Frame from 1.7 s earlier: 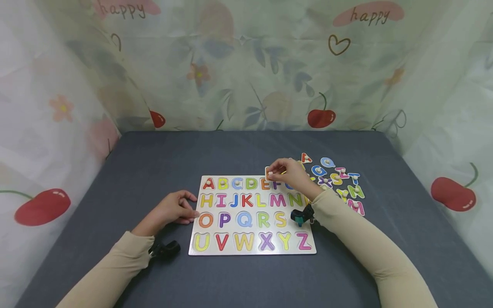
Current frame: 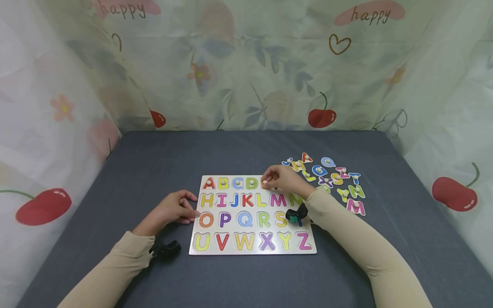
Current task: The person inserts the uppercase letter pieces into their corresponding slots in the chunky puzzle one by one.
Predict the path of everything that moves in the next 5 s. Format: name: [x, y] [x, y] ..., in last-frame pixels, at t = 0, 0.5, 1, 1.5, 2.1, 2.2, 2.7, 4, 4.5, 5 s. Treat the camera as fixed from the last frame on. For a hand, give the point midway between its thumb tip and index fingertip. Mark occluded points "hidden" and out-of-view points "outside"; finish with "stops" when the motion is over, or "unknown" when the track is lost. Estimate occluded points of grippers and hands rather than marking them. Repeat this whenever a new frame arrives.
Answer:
purple letter F piece: hidden hidden [337, 225] [337, 225] [337, 225] [339, 226] [339, 226] [288, 177] [278, 182] [277, 182]
right hand: [263, 182] [286, 173] [314, 180] [328, 206] [333, 222] [333, 223] [334, 223] [286, 178] [276, 179] [275, 181]

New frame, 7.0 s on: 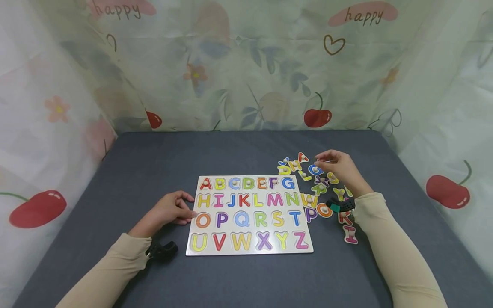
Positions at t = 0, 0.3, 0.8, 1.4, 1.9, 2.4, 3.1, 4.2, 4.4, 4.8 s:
blue letter G piece: [315, 170] [315, 170] [315, 170] [315, 170] [310, 166] [294, 171] [287, 181] stops
right hand: [312, 161] [313, 161] [312, 166] [311, 170] [306, 165] [291, 170] [285, 180] [285, 182] [285, 181] [296, 175]

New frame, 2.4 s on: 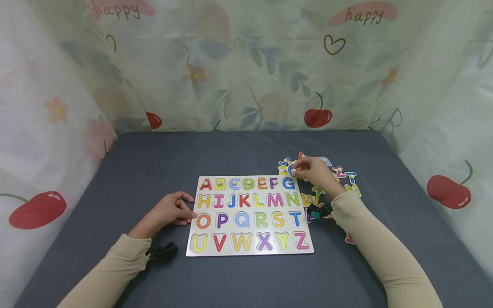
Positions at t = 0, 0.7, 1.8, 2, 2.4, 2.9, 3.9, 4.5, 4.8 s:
blue letter G piece: [294, 171] [287, 181] stops
right hand: [291, 171] [285, 180] [285, 182] [285, 181] [296, 176] [318, 172] [297, 159] [292, 164] [292, 164]

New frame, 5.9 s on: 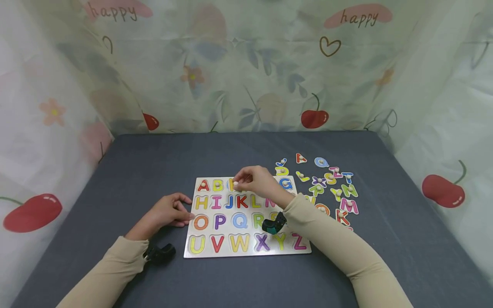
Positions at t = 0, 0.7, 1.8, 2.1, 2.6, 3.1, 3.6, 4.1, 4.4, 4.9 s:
yellow letter H piece: [234, 184] [203, 200] stops
right hand: [235, 185] [205, 199] [202, 201] [202, 200] [230, 175] [279, 161] [327, 155] [339, 171] [341, 187] [345, 217]

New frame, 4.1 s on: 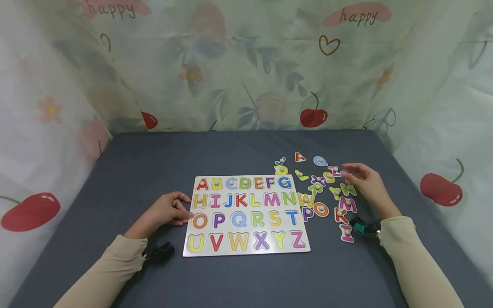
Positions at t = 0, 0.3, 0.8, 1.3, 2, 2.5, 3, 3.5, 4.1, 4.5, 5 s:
pink letter I piece: [347, 234] [347, 234] [347, 234] [346, 233] [341, 222] [285, 184] [233, 185] [215, 198] stops
right hand: [338, 169] [339, 186] [344, 216] [342, 227] [333, 220] [282, 186] [232, 184] [215, 196] [214, 200] [214, 198] [239, 184]

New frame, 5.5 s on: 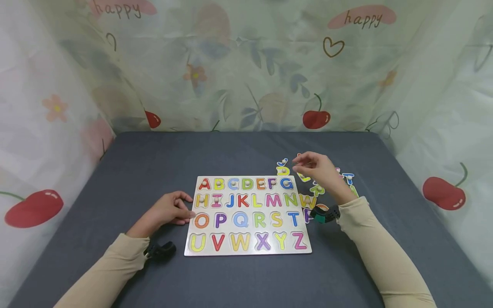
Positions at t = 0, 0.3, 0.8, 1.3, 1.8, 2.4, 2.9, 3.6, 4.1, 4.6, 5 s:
blue letter J piece: [282, 162] [282, 162] [282, 162] [283, 162] [281, 156] [241, 177] [230, 200] stops
right hand: [291, 165] [307, 159] [288, 154] [282, 160] [280, 156] [241, 175] [229, 198] [231, 199] [231, 198] [257, 178] [293, 169]

